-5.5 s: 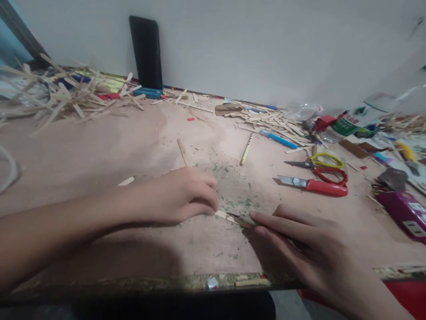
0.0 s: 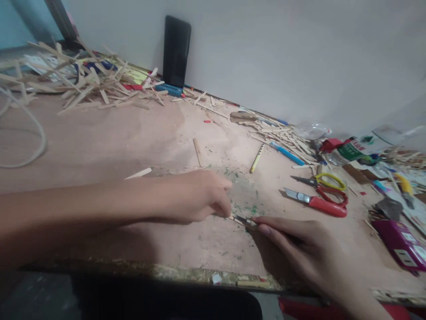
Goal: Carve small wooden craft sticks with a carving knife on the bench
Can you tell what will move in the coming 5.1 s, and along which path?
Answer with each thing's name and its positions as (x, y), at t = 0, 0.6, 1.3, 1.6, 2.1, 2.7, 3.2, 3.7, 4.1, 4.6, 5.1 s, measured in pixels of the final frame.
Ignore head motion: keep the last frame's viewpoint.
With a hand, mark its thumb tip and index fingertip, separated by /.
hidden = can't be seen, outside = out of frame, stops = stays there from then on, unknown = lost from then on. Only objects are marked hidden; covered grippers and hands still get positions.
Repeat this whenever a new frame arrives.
carving knife: (261, 228) (265, 227) (261, 226) (261, 229) (262, 229) (267, 223) (269, 221) (268, 220) (275, 221) (277, 225) (275, 241)
wooden craft stick with carved slot: (236, 219) (237, 219) (236, 218) (233, 218) (234, 218) (234, 219) (232, 210) (231, 209) (233, 195) (236, 208) (236, 229)
left hand: (216, 204)/(223, 224) (211, 203)/(208, 223) (215, 205)/(218, 225) (220, 207)/(218, 220) (220, 208)/(218, 220) (220, 209)/(214, 218) (222, 192)/(218, 205) (218, 199)/(219, 210) (214, 188)/(212, 202) (220, 205)/(217, 220) (222, 215)/(216, 229)
right hand: (260, 222)/(244, 226) (259, 219)/(246, 225) (261, 218)/(246, 226) (260, 222)/(242, 222) (259, 220)/(242, 220) (264, 219)/(248, 219) (267, 215)/(251, 216) (266, 214)/(250, 215) (266, 214)/(252, 215) (270, 221)/(254, 219) (274, 230)/(253, 235)

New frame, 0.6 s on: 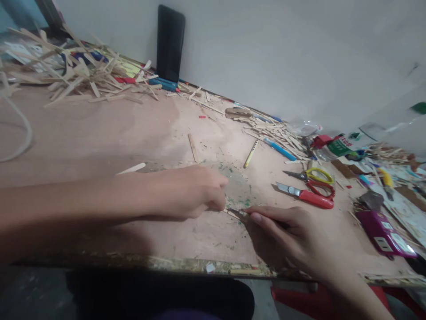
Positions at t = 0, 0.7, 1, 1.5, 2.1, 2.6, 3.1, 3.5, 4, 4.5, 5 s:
carving knife: (256, 220) (253, 218) (253, 221) (253, 221) (259, 216) (260, 214) (260, 212) (266, 213) (268, 217) (266, 231) (256, 233)
wooden craft stick with carved slot: (230, 212) (229, 211) (227, 212) (227, 212) (227, 212) (225, 203) (225, 203) (227, 190) (229, 201) (229, 222) (227, 221)
left hand: (205, 198)/(202, 217) (209, 199)/(212, 218) (214, 202)/(212, 213) (214, 202)/(212, 214) (214, 203)/(208, 212) (216, 187)/(212, 199) (212, 193)/(213, 205) (208, 183)/(206, 196) (213, 199)/(211, 213) (215, 209)/(210, 223) (214, 210)/(213, 224)
right hand: (251, 211)/(239, 218) (253, 211)/(239, 219) (252, 214)/(235, 215) (251, 212)/(236, 214) (256, 211)/(241, 212) (259, 208)/(244, 209) (258, 207)/(243, 208) (258, 207)/(245, 208) (261, 213)/(247, 212) (264, 221)/(245, 227) (257, 226)/(240, 225)

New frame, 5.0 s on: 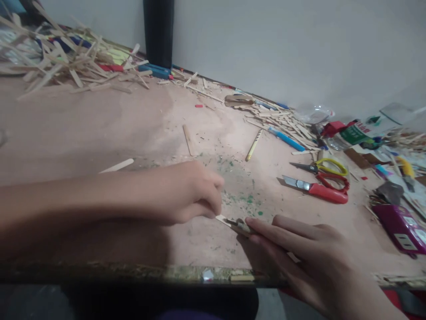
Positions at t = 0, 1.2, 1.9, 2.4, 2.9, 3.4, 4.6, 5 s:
left hand: (211, 209)/(210, 224) (211, 209)/(212, 227) (213, 210)/(212, 220) (212, 210)/(213, 220) (212, 209)/(211, 218) (211, 212)/(201, 223) (208, 218)/(199, 226) (208, 213)/(198, 223)
right hand: (260, 228)/(240, 225) (251, 225)/(241, 239) (251, 228)/(235, 224) (251, 228)/(235, 223) (255, 230)/(237, 221) (258, 225)/(237, 224) (256, 234)/(236, 223) (252, 235)/(231, 221)

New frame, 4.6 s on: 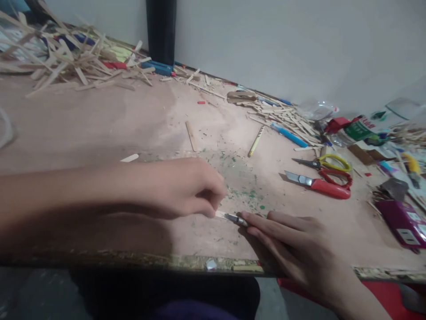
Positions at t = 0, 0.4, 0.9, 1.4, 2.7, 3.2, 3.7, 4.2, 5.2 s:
carving knife: (254, 228) (255, 228) (263, 218) (259, 224) (260, 228) (265, 223) (278, 207) (281, 204) hidden
wooden craft stick with carved slot: (224, 216) (225, 215) (225, 215) (222, 221) (224, 223) (228, 218) (237, 202) (231, 205) (242, 169)
left hand: (210, 212)/(203, 218) (211, 207)/(202, 216) (214, 227)/(225, 212) (214, 228)/(246, 219) (214, 239)/(241, 217) (231, 223)/(238, 204) (213, 202)/(228, 217) (221, 197)/(216, 211) (222, 154)/(202, 170)
right hand: (258, 225)/(238, 216) (255, 227)/(233, 214) (255, 210)/(243, 221) (249, 219)/(246, 226) (250, 224)/(247, 234) (258, 222)/(252, 229) (269, 204)/(268, 216) (271, 198)/(271, 208) (246, 169)/(250, 164)

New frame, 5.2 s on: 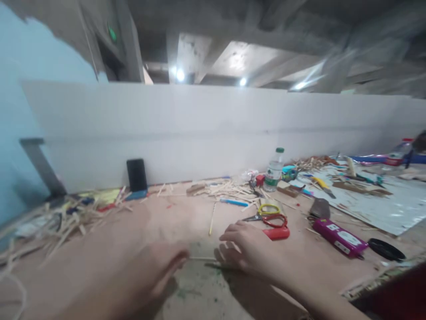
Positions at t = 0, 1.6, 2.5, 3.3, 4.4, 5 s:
wooden craft stick with carved slot: (201, 259) (167, 219) (168, 224) hidden (169, 226) (175, 231)
left hand: (184, 255)/(178, 271) (171, 223)/(168, 221) (170, 232)/(168, 224) unknown

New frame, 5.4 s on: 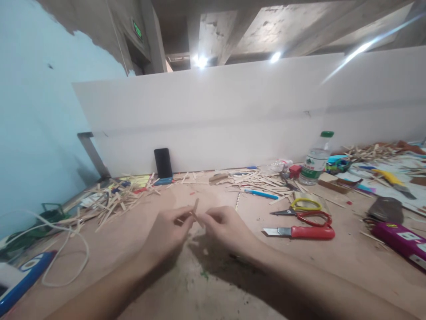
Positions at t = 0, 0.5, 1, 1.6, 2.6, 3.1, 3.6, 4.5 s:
carving knife: (246, 262) (246, 262) (246, 262) (246, 262) (246, 262) (234, 253) (225, 263) (207, 283)
wooden craft stick with carved slot: (194, 212) (198, 241) (200, 236) (200, 245) (219, 253) (221, 299) (219, 306) (214, 303)
narrow wooden craft stick: (198, 218) (202, 235) (203, 234) (209, 236) (215, 231) (220, 233) stops
left hand: (198, 217)/(197, 214) (205, 236)/(201, 245) (204, 236)/(203, 241) (202, 244)/(200, 253) (215, 253)/(213, 258) (196, 298)/(212, 315) (192, 307)/outside (205, 315)/outside
right hand: (190, 219)/(193, 214) (193, 242)/(192, 238) (196, 243)/(196, 242) (209, 242)/(204, 236) (221, 225)/(224, 220) (257, 272)/(261, 281) unknown

